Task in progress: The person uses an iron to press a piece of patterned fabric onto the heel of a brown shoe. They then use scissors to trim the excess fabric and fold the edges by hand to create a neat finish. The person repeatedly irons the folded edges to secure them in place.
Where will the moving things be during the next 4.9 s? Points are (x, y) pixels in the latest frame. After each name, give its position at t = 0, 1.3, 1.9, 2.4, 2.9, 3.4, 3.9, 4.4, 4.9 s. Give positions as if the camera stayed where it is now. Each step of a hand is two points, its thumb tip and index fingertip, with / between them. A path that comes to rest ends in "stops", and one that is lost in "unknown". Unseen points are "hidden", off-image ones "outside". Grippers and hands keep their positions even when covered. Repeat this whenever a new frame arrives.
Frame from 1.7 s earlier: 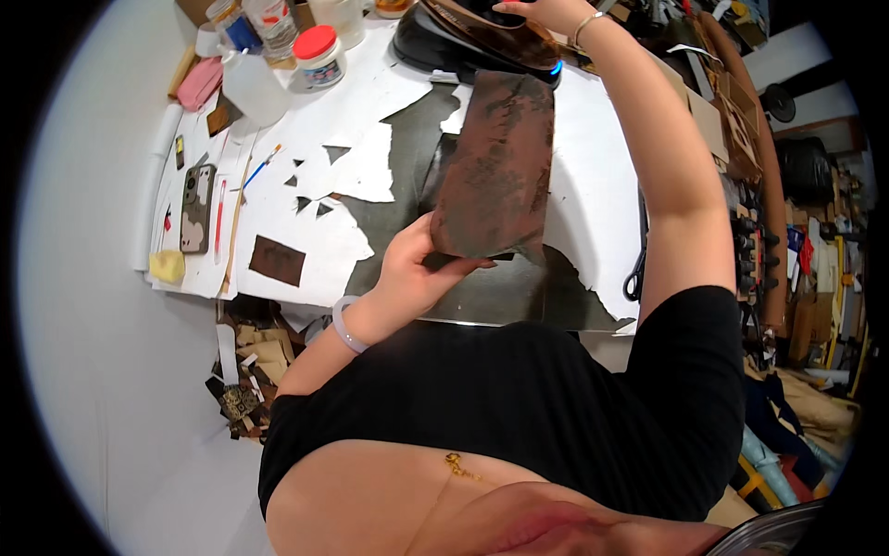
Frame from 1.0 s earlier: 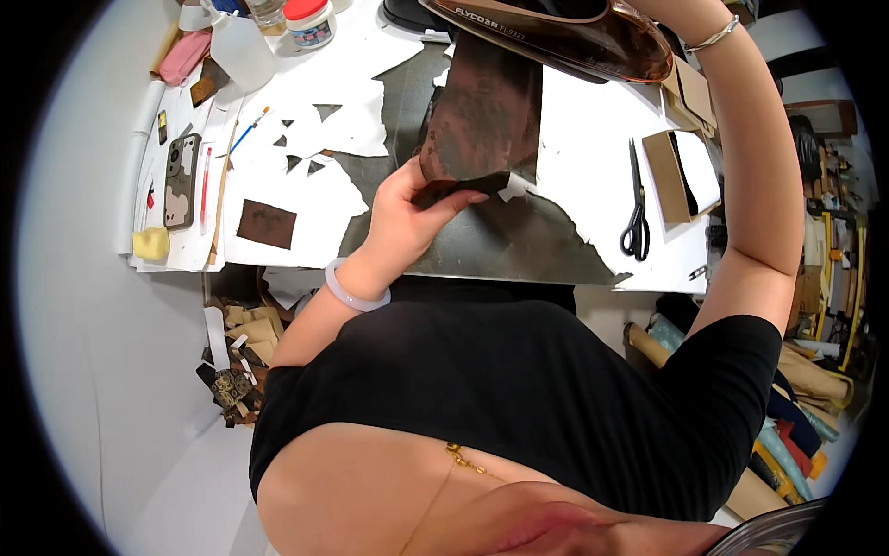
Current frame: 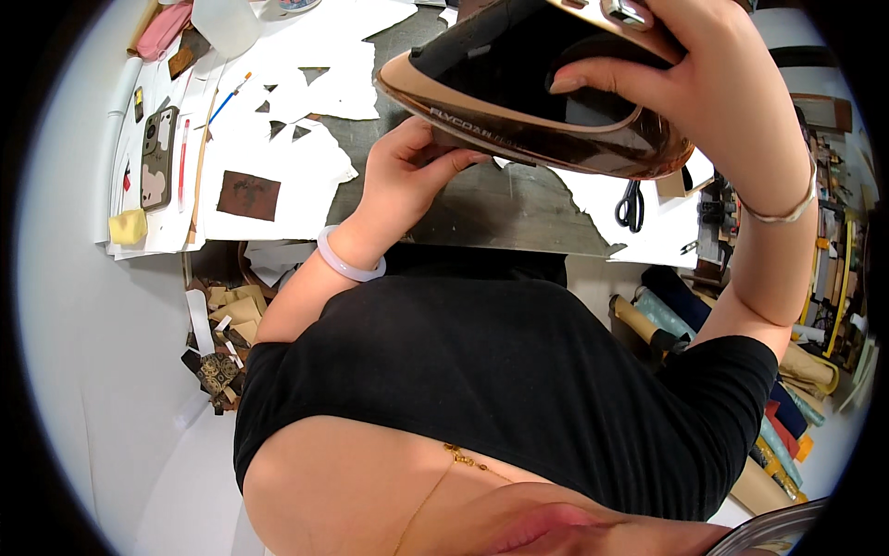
brown and black cordless iron: (542, 81) (562, 74) outside outside hidden hidden hidden hidden hidden
cardboard box covered in brown patterned fabric: (465, 145) (470, 136) (491, 69) (487, 78) (484, 80) (473, 66) (451, 58) (458, 74) (486, 153)
left hand: (469, 155)/(473, 133) (457, 153)/(461, 136) (465, 155)/(467, 138) (454, 172)/(456, 156) (450, 174)/(453, 155) (463, 149)/(489, 133) (444, 184)/(451, 175) (524, 204)/(538, 199) (504, 136)/(523, 28)
right hand: (564, 81)/outside (543, 41)/(598, 4) outside outside outside (633, 134)/(644, 97) (496, 220)/(524, 178) (466, 177)/(468, 155) (490, 192)/(490, 179)

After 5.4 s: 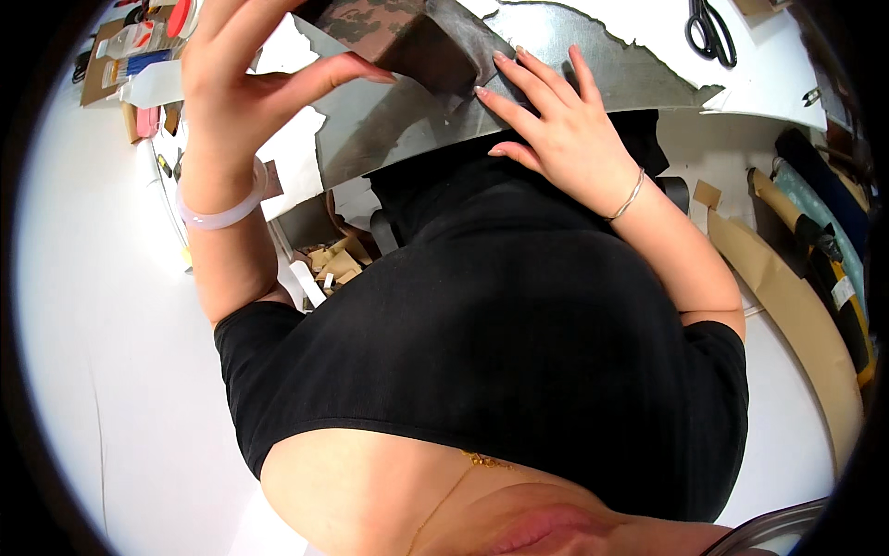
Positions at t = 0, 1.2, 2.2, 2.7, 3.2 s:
cardboard box covered in brown patterned fabric: (396, 39) (369, 65) (310, 53) (307, 64) hidden
large black scissors: (706, 21) (713, 51) (587, 90) (582, 56) (619, 160)
left hand: (368, 69)/outside (282, 132)/(279, 15) (156, 119)/outside (158, 138)/(191, 11) unknown
right hand: (499, 147)/(490, 93) (711, 52)/(716, 35) (599, 127)/(578, 136) (570, 54)/(544, 84) (681, 233)/(658, 216)

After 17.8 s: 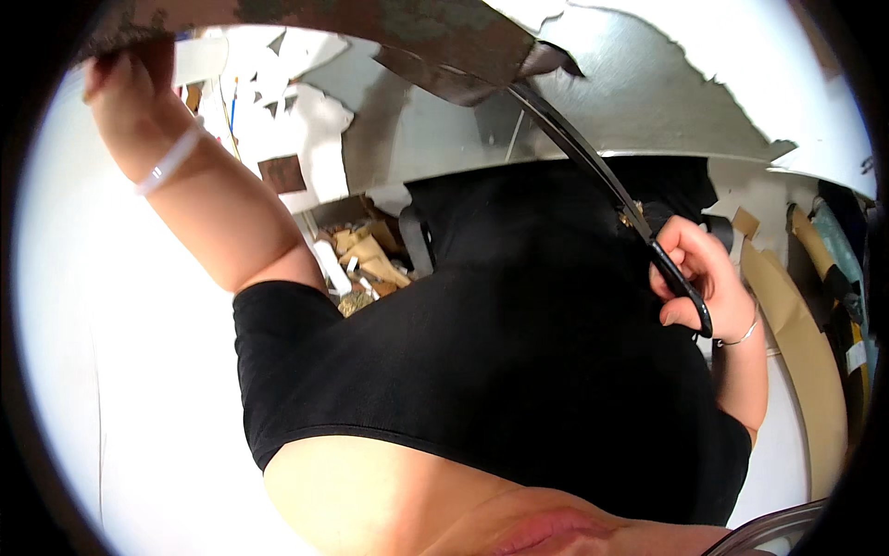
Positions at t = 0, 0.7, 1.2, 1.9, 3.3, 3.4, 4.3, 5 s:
cardboard box covered in brown patterned fabric: hidden (287, 109) (310, 124) (332, 135) (302, 53) (295, 40) outside outside
large black scissors: (639, 222) (636, 186) (635, 174) (641, 167) (775, 64) (774, 52) (784, 69) (784, 69)
right hand: (648, 323)/(670, 268) (622, 298)/(647, 240) (610, 282)/(642, 237) (613, 269)/(644, 237) (753, 119)/(786, 132) (761, 99)/(795, 114) unknown

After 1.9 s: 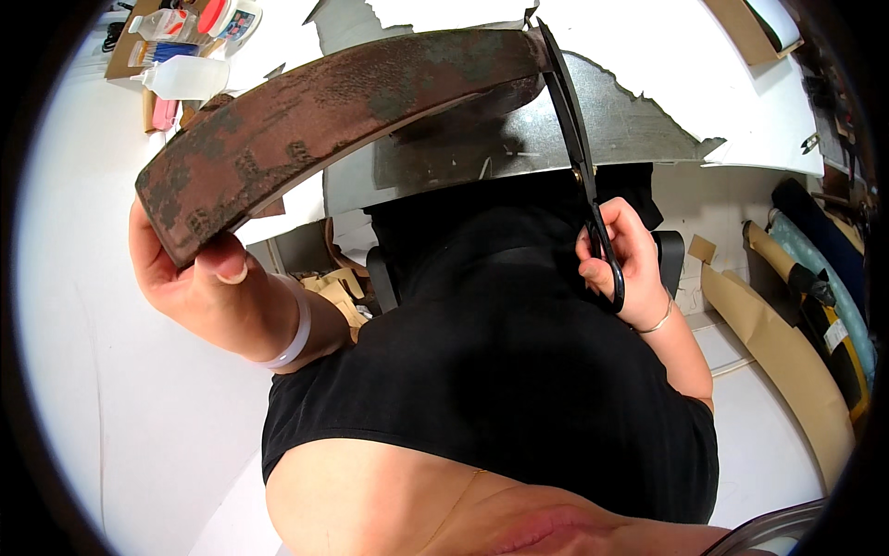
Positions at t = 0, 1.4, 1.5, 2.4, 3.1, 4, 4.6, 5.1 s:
cardboard box covered in brown patterned fabric: (340, 118) (316, 69) (310, 60) outside outside (374, 82) stops
large black scissors: (585, 181) (699, 75) (701, 66) (700, 70) (700, 70) (700, 70) hidden hidden
left hand: (229, 268)/(176, 171) (165, 213)/(183, 125) (174, 211)/(192, 123) (242, 185)/(236, 79) (414, 191)/(254, 109) (398, 144)/(380, 123) (396, 140)/(371, 124) (388, 116)/(360, 98)
right hand: (568, 269)/(593, 238) (682, 125)/(716, 131) (690, 109)/(725, 116) (550, 29)/outside (439, 40)/outside (460, 137)/(437, 93) (447, 119)/(426, 98) (438, 96)/(430, 77)

